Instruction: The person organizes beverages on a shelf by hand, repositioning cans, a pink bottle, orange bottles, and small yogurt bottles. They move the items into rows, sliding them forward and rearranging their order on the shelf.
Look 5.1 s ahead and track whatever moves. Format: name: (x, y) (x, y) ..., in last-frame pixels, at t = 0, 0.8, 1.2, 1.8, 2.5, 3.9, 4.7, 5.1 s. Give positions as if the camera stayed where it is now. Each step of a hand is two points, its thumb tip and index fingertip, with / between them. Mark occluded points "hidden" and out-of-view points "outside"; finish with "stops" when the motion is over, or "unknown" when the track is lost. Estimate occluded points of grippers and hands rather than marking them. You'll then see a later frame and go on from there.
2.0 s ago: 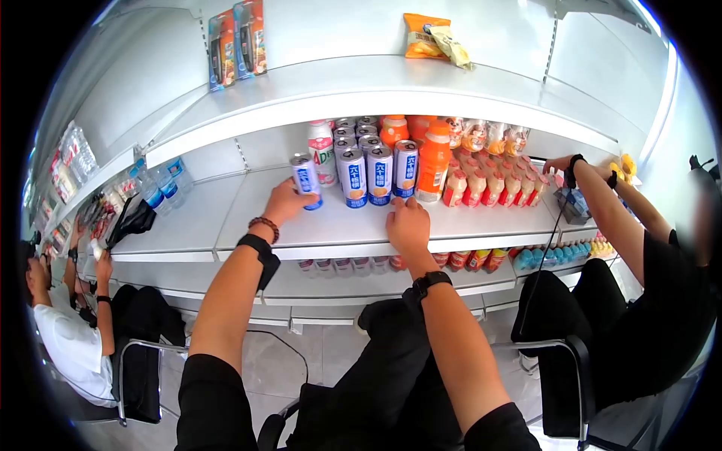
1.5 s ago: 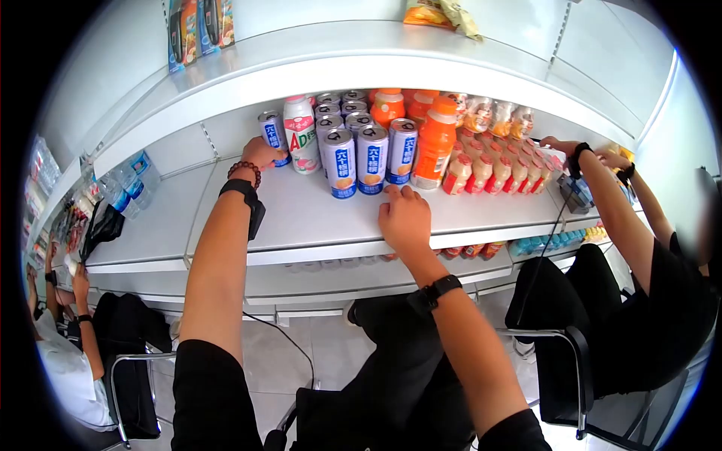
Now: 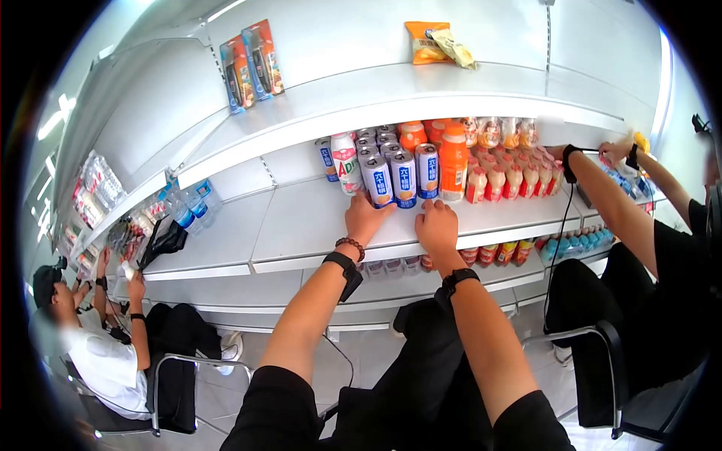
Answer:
blue and white drink can: (378, 182) (307, 172) (311, 163) (307, 158) stops
blue and white drink can: (404, 179) (404, 179) (404, 179) (404, 179) (371, 192) (327, 166) stops
left hand: (395, 210)/(371, 198) (318, 189)/(308, 186) (322, 180)/(311, 179) (362, 231)/(362, 213) (385, 217)/(365, 215) (340, 189)/(331, 186) (415, 202)/(405, 175) (432, 179)/(417, 161)

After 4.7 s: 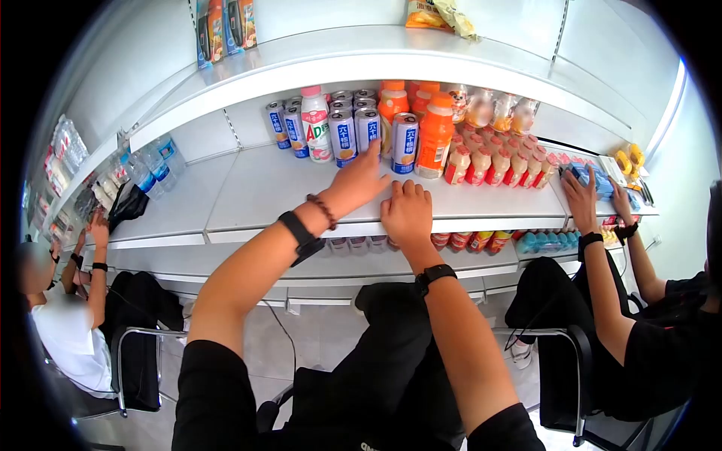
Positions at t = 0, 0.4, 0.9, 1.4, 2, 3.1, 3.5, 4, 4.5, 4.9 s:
blue and white drink can: (404, 143) (404, 148) (273, 158) (273, 135) (281, 131) (281, 136) (281, 132) (275, 134) (275, 135) (281, 141)
left hand: (387, 177)/(379, 145) (410, 153)/(395, 131) (267, 153)/(250, 147) (270, 132)/(258, 115) (293, 142)/(273, 133) (284, 151)/(283, 137) (286, 147)/(285, 134) (282, 150)/(285, 135) (268, 160)/(259, 146) (297, 124)/(296, 113)

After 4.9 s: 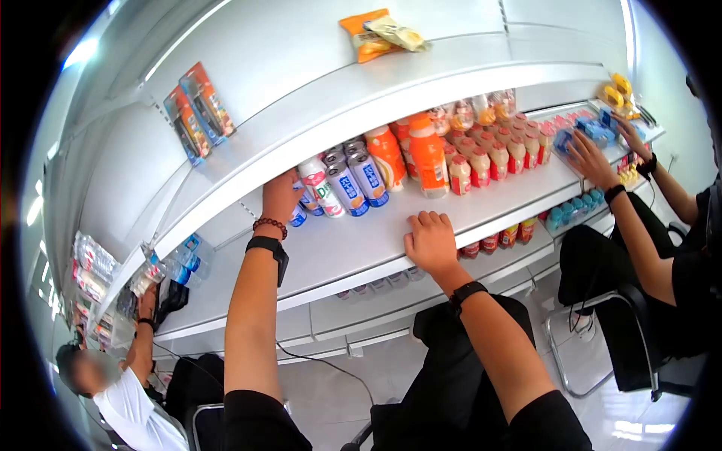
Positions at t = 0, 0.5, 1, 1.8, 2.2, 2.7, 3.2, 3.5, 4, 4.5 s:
blue and white drink can: (292, 209) (291, 211) (296, 211) (279, 200) stops
blue and white drink can: (347, 189) (347, 189) (347, 189) (337, 207) (279, 233) (287, 217) stops
blue and white drink can: (369, 180) (369, 180) (369, 180) (369, 180) (369, 180) (369, 180) (369, 180) (369, 180) (370, 183) (317, 225)
left hand: (300, 189)/(296, 180) (294, 188)/(291, 179) (292, 175)/(287, 166) (333, 212)/(315, 207) (273, 226)/(254, 220) (303, 236)/(284, 234) stops
right hand: (411, 233)/(415, 229) (410, 233)/(416, 230) (410, 234)/(416, 232) (410, 232)/(414, 228) (412, 232)/(412, 224) (413, 230)/(411, 223) (413, 230)/(412, 224) (415, 232)/(412, 203) (371, 196)/(367, 164) (302, 235)/(310, 204)

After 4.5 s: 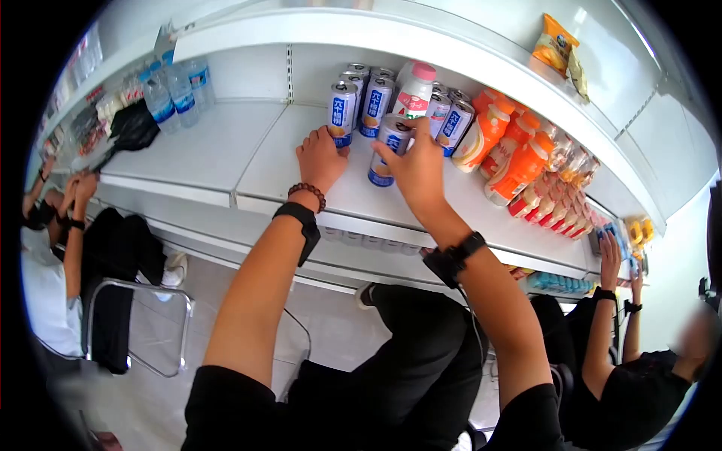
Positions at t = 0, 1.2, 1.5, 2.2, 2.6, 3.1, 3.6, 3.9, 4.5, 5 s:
blue and white drink can: (389, 150) (377, 109) stops
blue and white drink can: (453, 126) (467, 122) (466, 138) (395, 151) (385, 139) (376, 137) (348, 132) (341, 129) (417, 140) (417, 140)
blue and white drink can: (438, 112) (438, 112) (438, 112) (438, 112) (438, 112) (438, 112) (438, 112) (438, 112) (438, 112) (445, 129)
left hand: (342, 150)/(329, 135) (347, 146)/(331, 136) (346, 144)/(331, 136) (342, 148)/(333, 135) (328, 138)/(316, 133) (378, 167)/(351, 141) (346, 158)/(317, 151) (341, 156)/(311, 146) (375, 188)/(369, 179) (446, 137)/(451, 110)
right hand: (373, 150)/(404, 125) (445, 138)/(469, 111) (457, 157)/(477, 130) (379, 157)/(398, 117) (368, 176)/(392, 145) (379, 177)/(375, 168) (388, 174)/(383, 168) (387, 170)/(384, 167) (391, 175)/(386, 175) (404, 169)/(401, 164)

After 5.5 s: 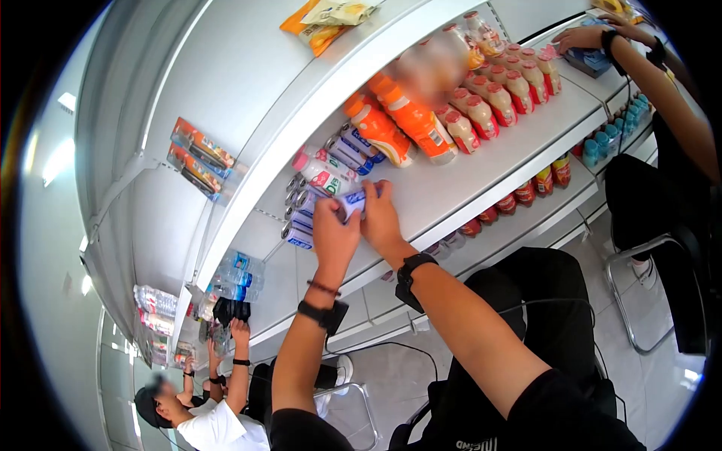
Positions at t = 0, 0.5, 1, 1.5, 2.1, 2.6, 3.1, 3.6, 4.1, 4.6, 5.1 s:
blue and white drink can: (353, 203) (324, 237) (329, 226) (325, 227) (321, 225) (308, 220) stops
blue and white drink can: (363, 143) (363, 143) (363, 143) (363, 143) (363, 143) (363, 143) (362, 146) (369, 163) (336, 246) (330, 234) (330, 235)
left hand: (358, 213)/(337, 207) (314, 240)/(307, 224) (323, 254)/(309, 250) (333, 255)/(314, 247) (329, 250)/(320, 249) (326, 255)/(314, 251) stops
right hand: (359, 212)/(366, 181) (351, 252)/(344, 230) (343, 252)/(353, 220) (349, 243)/(352, 226) (353, 235)/(351, 216) (369, 220)/(367, 196) (362, 160)/(340, 128) (374, 178)/(351, 162) (322, 263)/(307, 232) (321, 252)/(308, 220) (353, 159)/(326, 142)

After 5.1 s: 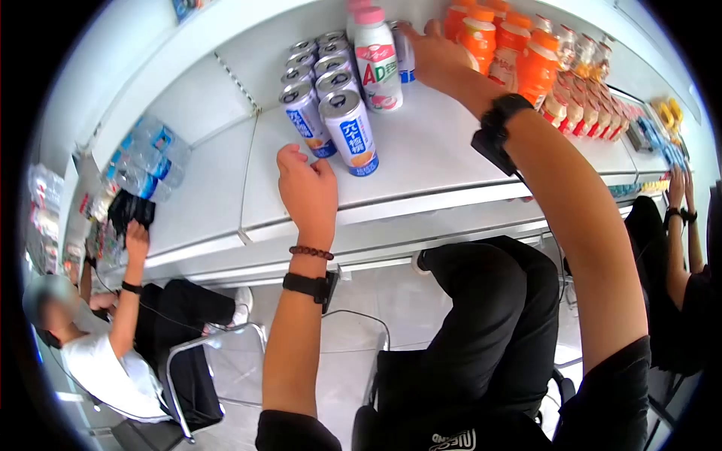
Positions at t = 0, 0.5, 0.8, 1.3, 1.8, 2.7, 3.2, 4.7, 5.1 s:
blue and white drink can: (403, 52) (420, 80) (441, 143) (314, 169) (301, 158) (303, 142) stops
orange drink bottle: (536, 72) (536, 72) (536, 72) (536, 72) (536, 72) (536, 72) (536, 72) (536, 72) (477, 81)
left hand: (318, 161)/(297, 148) (316, 159)/(296, 148) (318, 159)/(299, 150) (287, 156)/(285, 154) (323, 159)/(287, 140) (333, 156)/(291, 142) (322, 163)/(294, 143) (632, 210)/(621, 183) (656, 236)/(644, 198)
right hand: (426, 58)/(406, 21) (426, 96)/(425, 64) (433, 152)/(440, 112) (311, 195)/(306, 148) (302, 149)/(291, 110) (360, 170)/(377, 121) (354, 179)/(365, 127) (525, 66)/(571, 40) (465, 84)/(489, 45)

